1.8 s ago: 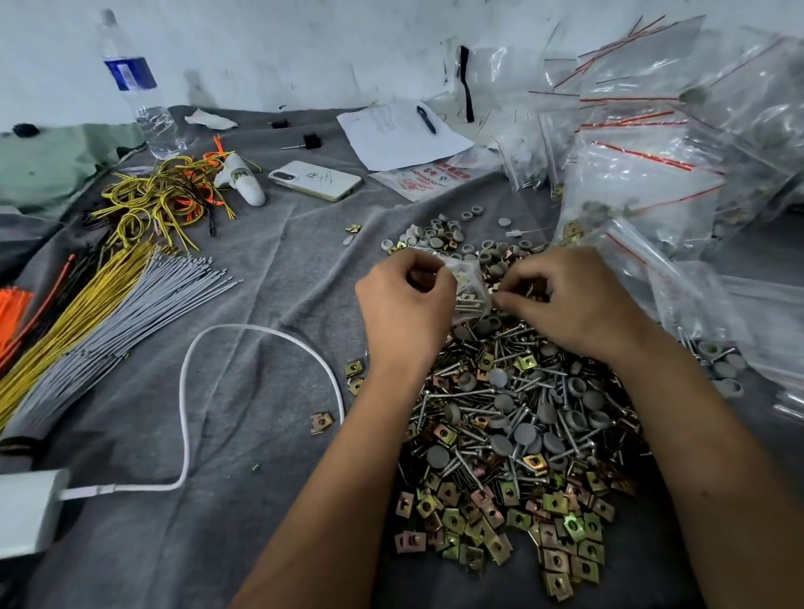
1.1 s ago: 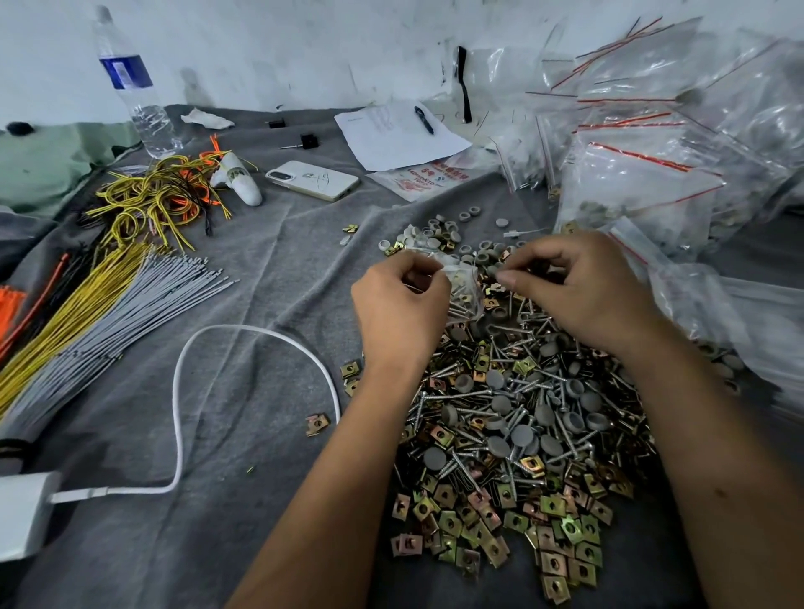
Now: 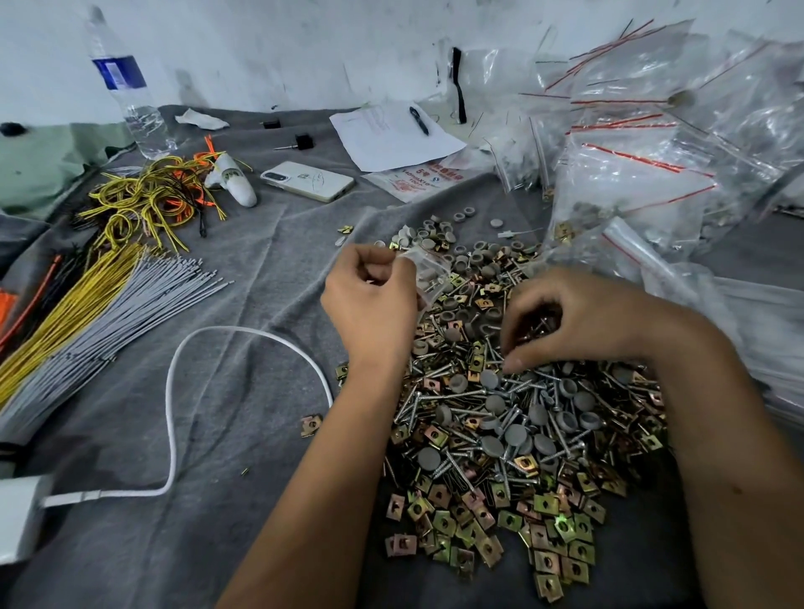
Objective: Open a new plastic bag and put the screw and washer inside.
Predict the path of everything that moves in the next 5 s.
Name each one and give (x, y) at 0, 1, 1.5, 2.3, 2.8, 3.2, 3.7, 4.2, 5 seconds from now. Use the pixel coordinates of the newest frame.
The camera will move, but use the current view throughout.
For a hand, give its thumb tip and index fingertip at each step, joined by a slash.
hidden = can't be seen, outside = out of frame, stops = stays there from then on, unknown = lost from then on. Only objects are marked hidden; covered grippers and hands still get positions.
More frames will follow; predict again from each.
small clear plastic bag: (425, 274) (454, 300) (461, 298) (470, 320) (470, 327) (431, 316) (451, 314) (444, 298) (439, 312)
left hand: (398, 268)/(397, 262) (429, 280)/(459, 274) (481, 293)/(467, 289) (472, 272)/(470, 309) (477, 287)/(474, 327) (428, 273)/(422, 307) (437, 246)/(448, 287) (437, 265)/(421, 300) (428, 256)/(433, 291)
right hand: (502, 367)/(496, 341) (489, 278)/(487, 263) (472, 280)/(478, 272) (480, 262)/(473, 282) (486, 281)/(486, 303) (541, 246)/(537, 274) (475, 285)/(476, 262) (480, 250)/(485, 232) (455, 303)/(448, 272)

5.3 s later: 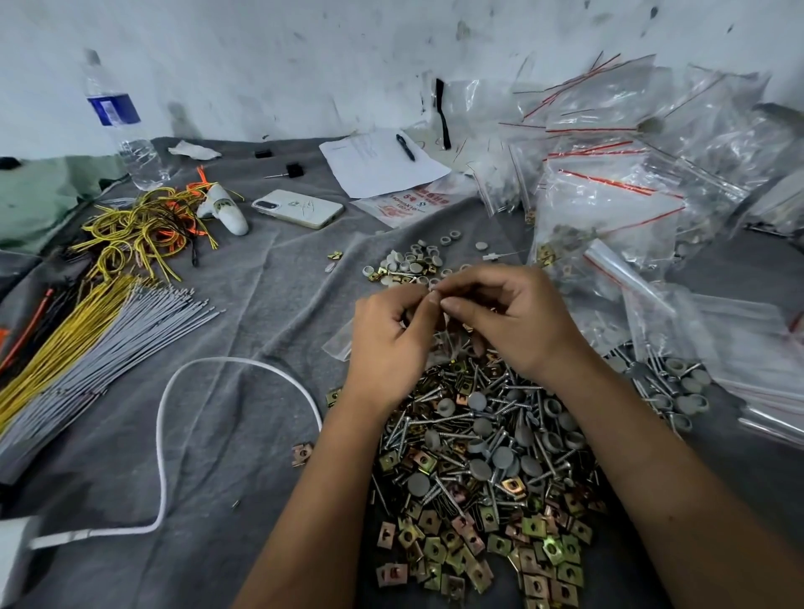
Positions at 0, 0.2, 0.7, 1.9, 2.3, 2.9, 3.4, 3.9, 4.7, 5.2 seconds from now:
small clear plastic bag: (433, 339) (438, 338) (439, 322) (392, 302) (410, 307) (425, 316) (419, 317) (382, 294) (345, 295) (376, 300)
left hand: (431, 290)/(433, 322) (429, 288)/(433, 324) (434, 300)/(436, 296) (370, 293)/(368, 283) (391, 294)/(389, 284) (408, 293)/(409, 285) (404, 294)/(404, 286) (354, 289)/(354, 277) (315, 290)/(311, 284) (349, 295)/(366, 277)
right hand: (444, 302)/(438, 288) (449, 310)/(447, 299) (465, 293)/(466, 289) (466, 283)/(453, 280) (461, 299)/(465, 281) (423, 291)/(424, 277) (411, 287)/(421, 273) (464, 308)/(466, 300) (422, 274)/(407, 267) (417, 276)/(429, 286)

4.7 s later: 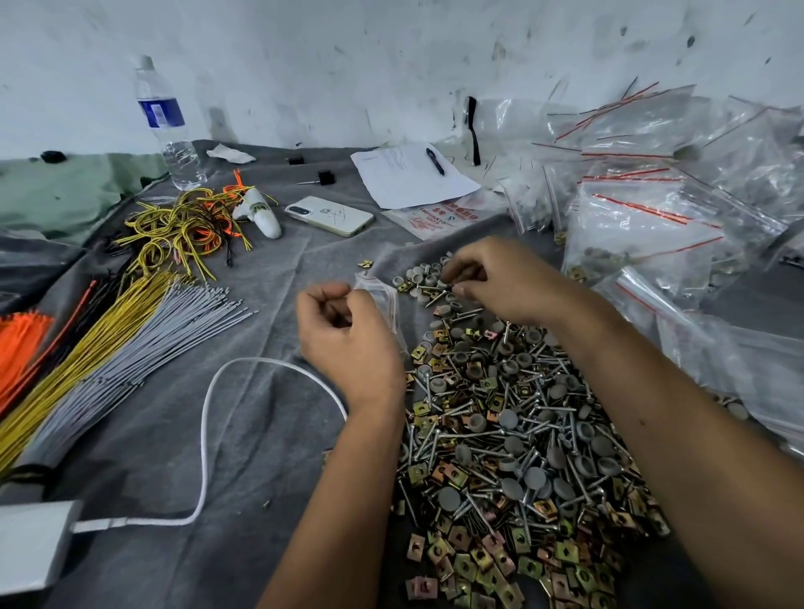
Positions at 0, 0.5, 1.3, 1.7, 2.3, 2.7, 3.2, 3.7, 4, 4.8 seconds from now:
small clear plastic bag: (382, 305) (411, 312) (422, 339) (439, 327) (455, 329) (457, 324) (451, 321) (457, 322) (452, 323) (436, 327)
brass clip nut: hidden (457, 287) (473, 307) (465, 321) (477, 306) (502, 282) hidden hidden hidden hidden
left hand: (352, 299)/(351, 292) (384, 305)/(403, 288) (457, 302)/(458, 306) (448, 318)/(448, 294) (439, 309)/(440, 292) (438, 311)/(437, 294) (445, 314)/(445, 302) (435, 309)/(437, 297) (430, 310)/(427, 299) (473, 304)/(468, 305)
right hand: (454, 289)/(440, 281) (451, 291)/(462, 301) (472, 312)/(465, 318) (469, 313)/(466, 305) (472, 317)/(468, 304) (501, 292)/(485, 275) (464, 333)/(465, 311) (512, 312)/(504, 291) (493, 330)/(490, 322) (493, 291)/(479, 307)

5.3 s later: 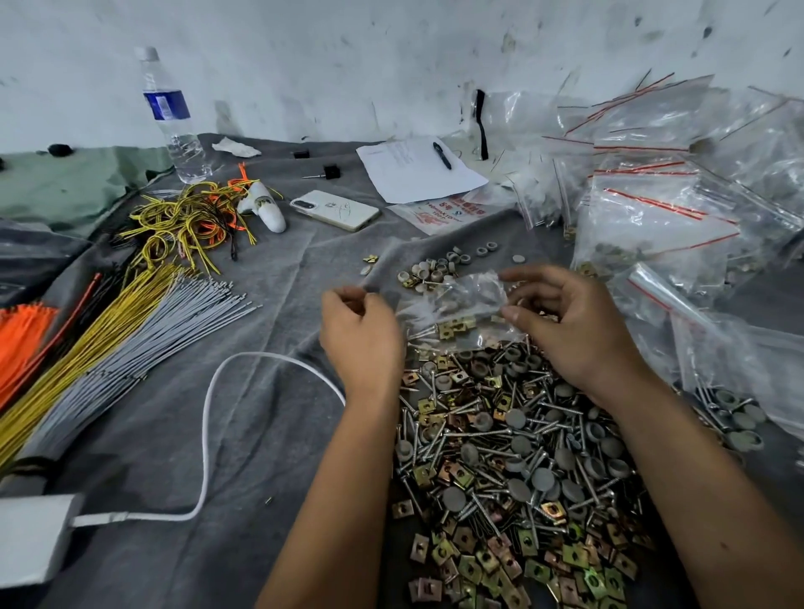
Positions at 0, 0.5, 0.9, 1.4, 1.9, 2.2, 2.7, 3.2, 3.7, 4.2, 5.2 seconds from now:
small clear plastic bag: (455, 310) (478, 309) (472, 310) (480, 316) (472, 318) (473, 321) (467, 320) (463, 319) (453, 321) (458, 317) (471, 312)
left hand: (365, 297)/(367, 292) (423, 308)/(418, 289) (402, 306)/(403, 289) (388, 301)/(384, 293) (371, 310)/(368, 298) (429, 317)/(400, 300) (423, 353)/(415, 306) (363, 291)/(371, 289) (338, 279)/(353, 285) (442, 311)/(432, 309) (456, 301)/(447, 304)
right hand: (500, 309)/(498, 275) (532, 285)/(521, 255) (537, 288)/(528, 265) (534, 284)/(527, 274) (535, 285)/(526, 276) (512, 309)/(522, 284) (523, 309)/(520, 293) (528, 303)/(519, 291) (524, 305)/(505, 298) (489, 310)/(470, 295) (495, 300)/(503, 281)

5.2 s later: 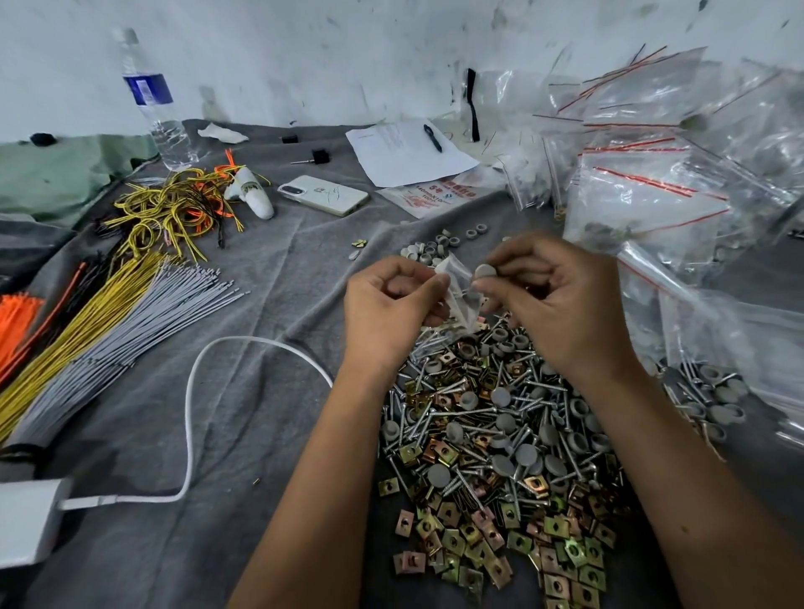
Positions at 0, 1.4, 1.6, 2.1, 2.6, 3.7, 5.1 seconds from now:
small clear plastic bag: (457, 293) (468, 298) (469, 296) (468, 294) (467, 295) (462, 295) (458, 272)
left hand: (442, 282)/(434, 285) (452, 286)/(447, 289) (456, 286)/(451, 289) (448, 283)/(443, 286) (450, 281)/(445, 285) (397, 288)/(400, 287) (388, 286)/(399, 284)
right hand: (479, 279)/(487, 260) (482, 283)/(487, 268) (483, 279)/(490, 265) (494, 353)/(497, 343) (505, 281)/(504, 275) (516, 272)/(499, 282) (522, 255)/(526, 260)

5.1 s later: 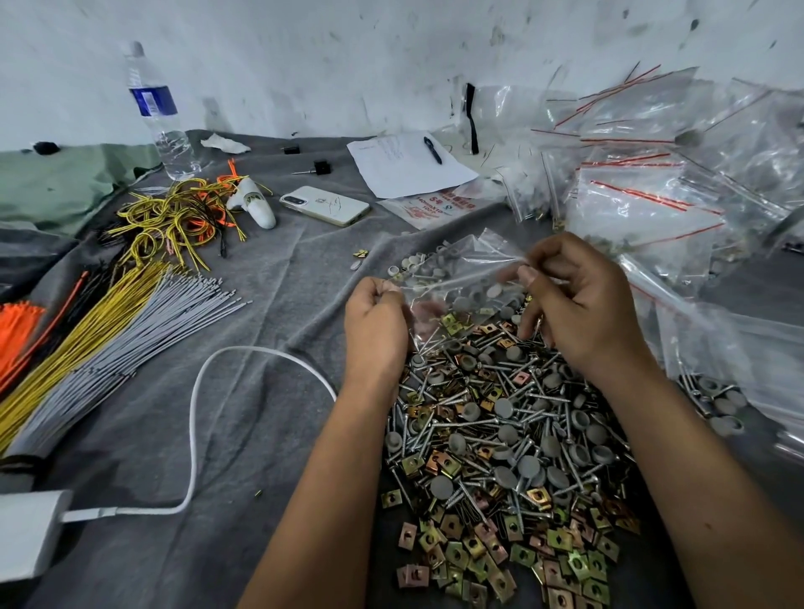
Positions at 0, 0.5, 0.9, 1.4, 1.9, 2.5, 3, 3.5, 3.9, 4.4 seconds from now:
small clear plastic bag: (460, 284) (466, 308) (467, 303) (457, 304) (439, 319) (454, 306) (464, 302) (464, 295) (440, 278) (463, 295)
gray plastic cap washer: hidden hidden hidden hidden hidden (500, 300) (475, 305) (481, 300) hidden hidden
left hand: (391, 296)/(402, 295) (395, 295)/(406, 297) (393, 292)/(406, 298) (382, 290)/(395, 291) (334, 270)/(342, 271) (470, 286)/(456, 290) (461, 310)/(461, 318) (449, 292)/(457, 306) (423, 284)/(433, 294) (454, 295)/(458, 306)
right hand: (523, 267)/(528, 272) (516, 264)/(506, 275) (531, 255)/(519, 275) (502, 290)/(505, 286) (504, 362)/(508, 344) (497, 285)/(493, 299) (477, 317)/(483, 304) (486, 307)/(481, 285) (459, 359)/(453, 339) (481, 308)/(479, 290)

